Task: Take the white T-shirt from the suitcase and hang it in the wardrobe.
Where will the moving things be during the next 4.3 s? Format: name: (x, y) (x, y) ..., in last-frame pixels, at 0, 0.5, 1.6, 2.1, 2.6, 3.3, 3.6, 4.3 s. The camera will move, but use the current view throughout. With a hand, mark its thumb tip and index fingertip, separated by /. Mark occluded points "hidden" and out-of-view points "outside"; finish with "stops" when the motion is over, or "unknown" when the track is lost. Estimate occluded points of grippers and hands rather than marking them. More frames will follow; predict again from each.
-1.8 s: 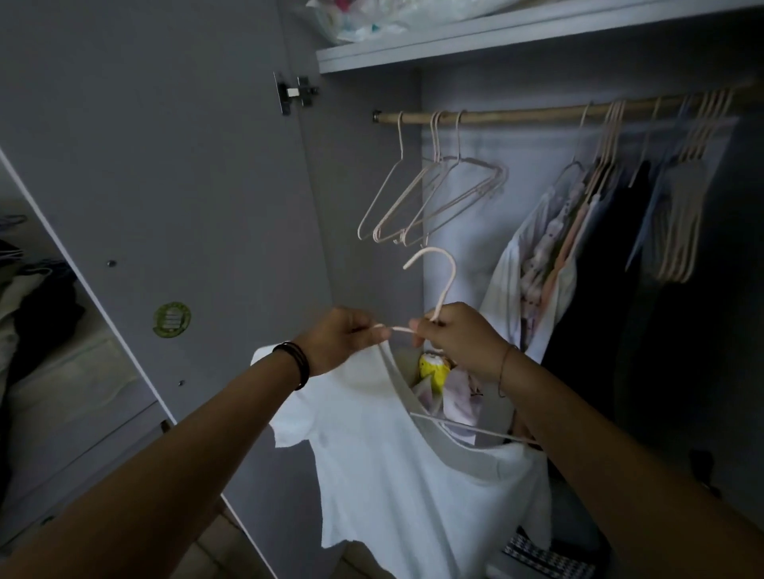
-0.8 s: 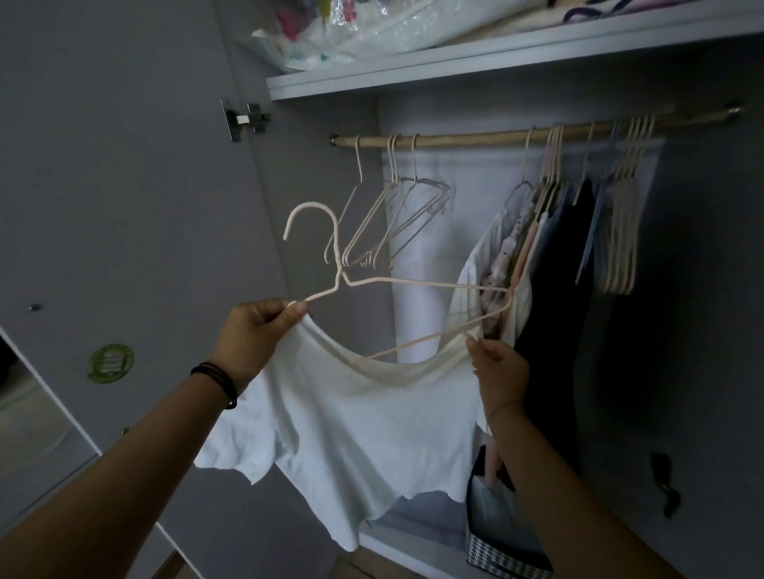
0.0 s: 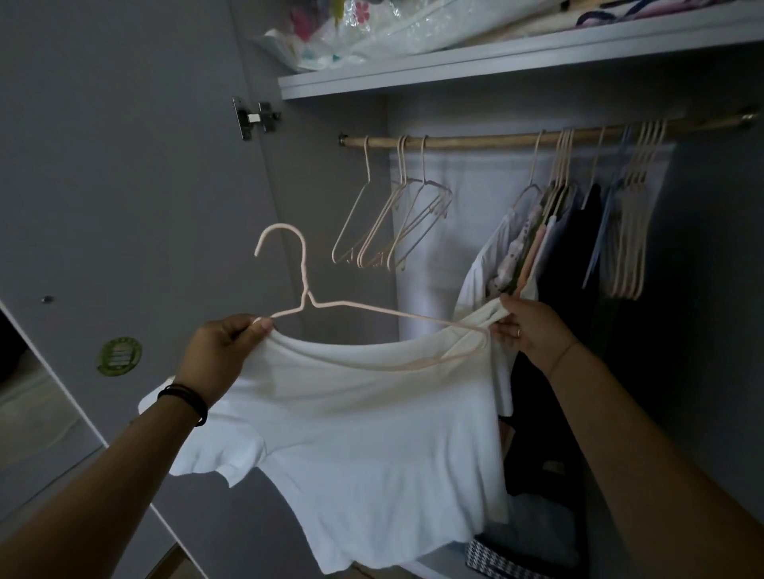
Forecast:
white T-shirt: (370, 442) (351, 437) (377, 424) (366, 437) (370, 445) (370, 444) (390, 453) (386, 440)
pink clothes hanger: (313, 322) (307, 319) (324, 276) (325, 289) (322, 295) (356, 310) (390, 295) (386, 287)
left hand: (266, 319)/(270, 334) (261, 322)/(264, 340) (272, 280)/(278, 297) (276, 290)/(282, 300) (274, 298)/(280, 309) (311, 306)/(317, 311) (283, 309)/(292, 329) (278, 306)/(264, 330)
right hand: (498, 296)/(493, 305) (505, 305)/(499, 299) (472, 271)/(481, 257) (480, 307)/(503, 305) (478, 290)/(471, 286) (420, 304)/(422, 315) (451, 292)/(452, 301) (468, 296)/(469, 300)

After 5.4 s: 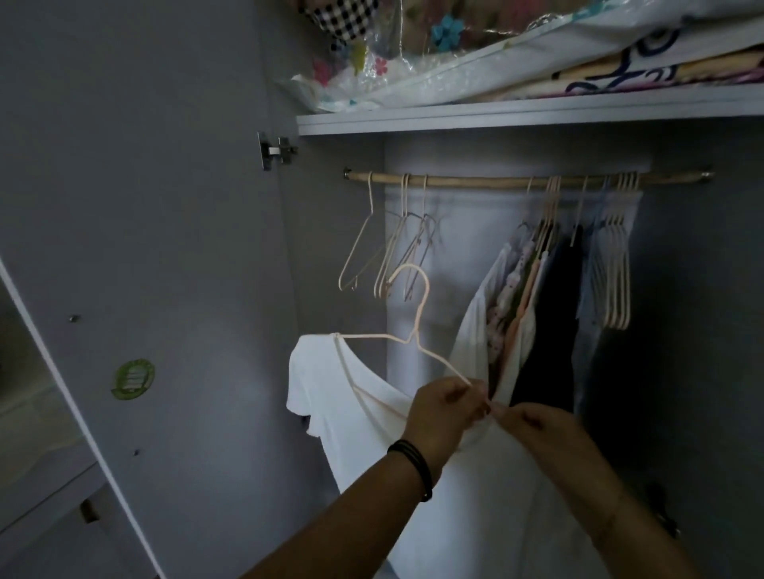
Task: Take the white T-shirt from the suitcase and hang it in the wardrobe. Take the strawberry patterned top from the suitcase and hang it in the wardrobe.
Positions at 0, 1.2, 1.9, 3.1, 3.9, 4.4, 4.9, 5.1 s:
white T-shirt: (448, 507) (456, 384) (465, 312) (458, 312) stops
pink clothes hanger: (408, 356) (453, 264) (482, 208) (500, 230) stops
left hand: (483, 385)/(490, 396) (461, 276)/(463, 273) (484, 218)/(490, 219) (402, 287)/(409, 288) outside unknown
right hand: (493, 408)/(493, 429) (456, 295)/(449, 292) (472, 240)/(461, 234) (414, 303)/(419, 291) outside outside outside outside

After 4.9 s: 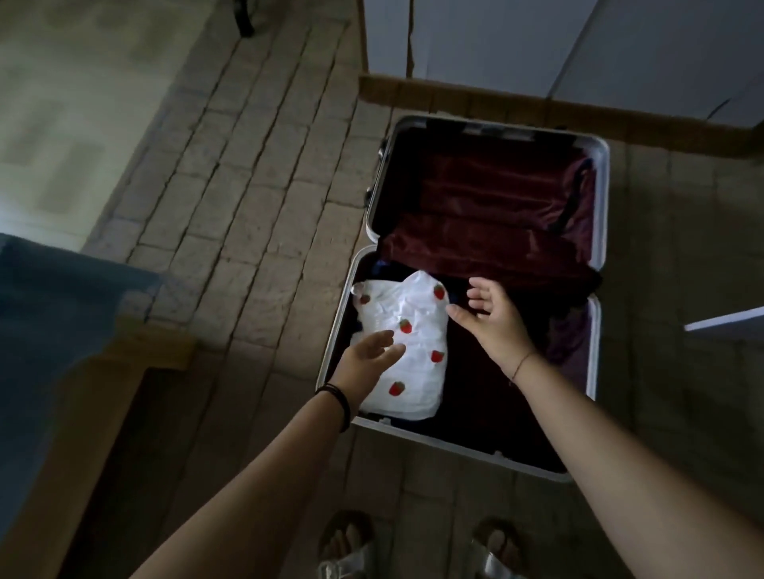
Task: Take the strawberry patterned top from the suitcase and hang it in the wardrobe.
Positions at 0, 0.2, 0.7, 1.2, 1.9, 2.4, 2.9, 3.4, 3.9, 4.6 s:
strawberry patterned top: (403, 346) (403, 346) (402, 348) (459, 244) hidden hidden hidden hidden hidden hidden
left hand: (405, 349)/(396, 335) (398, 347)/(386, 336) (401, 332)/(398, 326) (434, 192)/(437, 207) unknown
right hand: (446, 308)/(467, 281) (434, 324)/(454, 301) (408, 334)/(413, 323) (487, 235)/(480, 216) unknown

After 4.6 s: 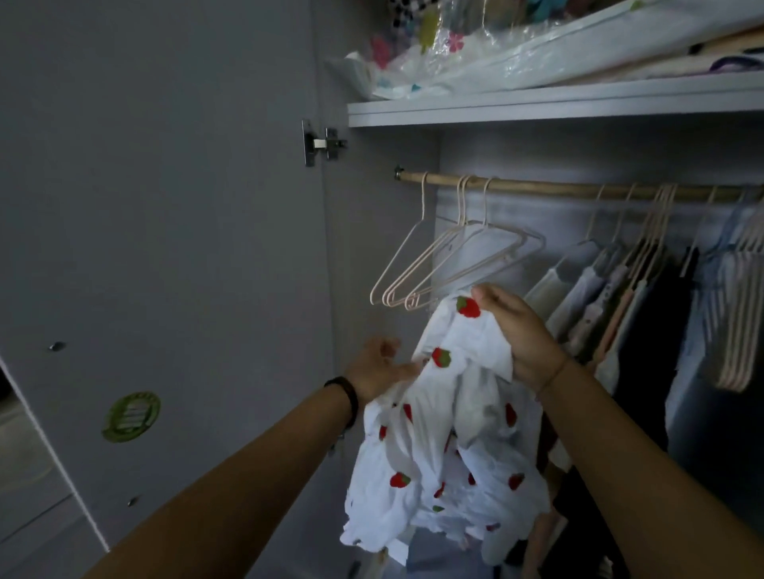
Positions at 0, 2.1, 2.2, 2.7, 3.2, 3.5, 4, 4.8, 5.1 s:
strawberry patterned top: (444, 430) (393, 371) (386, 373) (399, 375) (383, 437) (365, 480) (405, 514) (456, 443) (466, 433)
pink clothes hanger: (477, 254) (480, 244) (480, 243) (469, 253) (500, 317) (503, 366) (540, 360) (574, 313) (510, 375)
left hand: (427, 367)/(406, 354) (393, 259)/(400, 285) (394, 262)/(398, 284) (397, 274)/(402, 294) (408, 305)/(392, 331) (405, 339)/(401, 357) (434, 353)/(437, 369) (474, 324)/(484, 335) (434, 285)/(450, 291)
right hand: (470, 291)/(464, 301) (459, 245)/(459, 244) (465, 239)/(464, 234) (461, 231)/(458, 221) (501, 294)/(494, 315) (538, 337)/(514, 375) (592, 352)/(571, 357) (619, 318)/(606, 325) (547, 370)/(548, 382)

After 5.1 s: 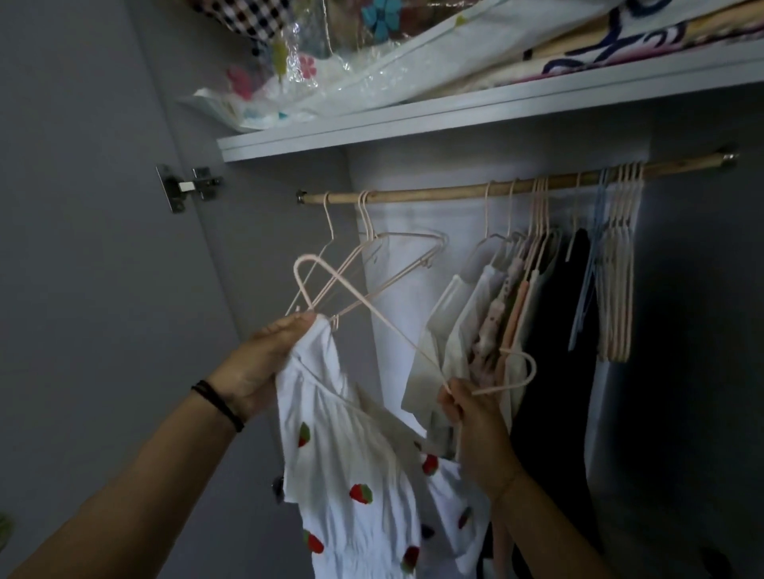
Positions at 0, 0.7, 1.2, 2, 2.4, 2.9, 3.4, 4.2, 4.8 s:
strawberry patterned top: (364, 472) (414, 475) (425, 513) (394, 548) outside outside (422, 577) (422, 384) (434, 387)
pink clothes hanger: (412, 394) (428, 406) (404, 435) (372, 472) (367, 478) (369, 474) (379, 394) (402, 238) (417, 252)
left hand: (314, 321)/(332, 324) (275, 362)/(278, 383) (328, 394)/(320, 415) (287, 461)/(286, 478) (271, 475)/(274, 485) (401, 482)/(420, 488) (394, 418)/(404, 415) (422, 261)/(430, 263) (432, 274)/(440, 277)
right hand: (453, 379)/(450, 393) (465, 382)/(466, 415) (404, 396)/(418, 428) (507, 486)/(494, 469) (502, 481)/(494, 495) (457, 523)/(454, 557) (389, 437)/(374, 432) (393, 286)/(397, 304) (406, 310)/(407, 316)

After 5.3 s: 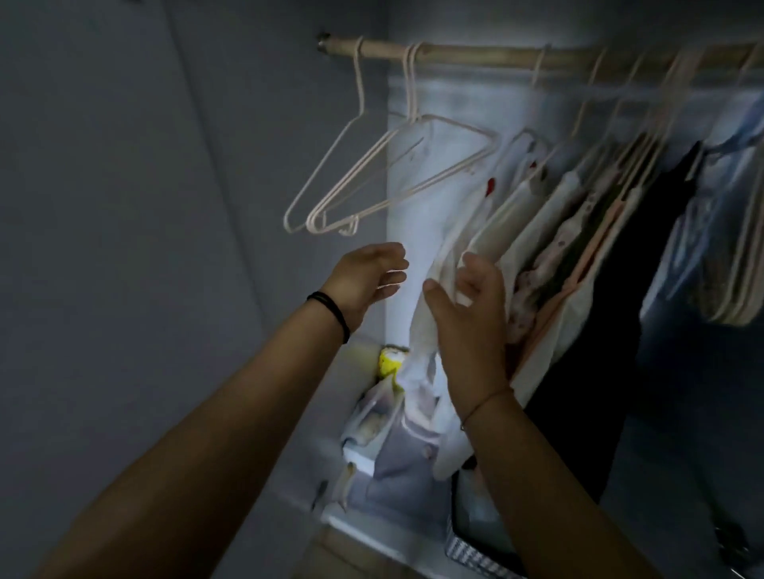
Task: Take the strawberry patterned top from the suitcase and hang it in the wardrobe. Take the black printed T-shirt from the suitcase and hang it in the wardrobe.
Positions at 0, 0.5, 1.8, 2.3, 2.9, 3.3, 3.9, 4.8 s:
left hand: (400, 253)/(405, 247) (247, 561)/(254, 527) outside outside outside outside unknown
right hand: (426, 279)/(456, 253) (295, 491)/(316, 437) outside outside outside outside unknown

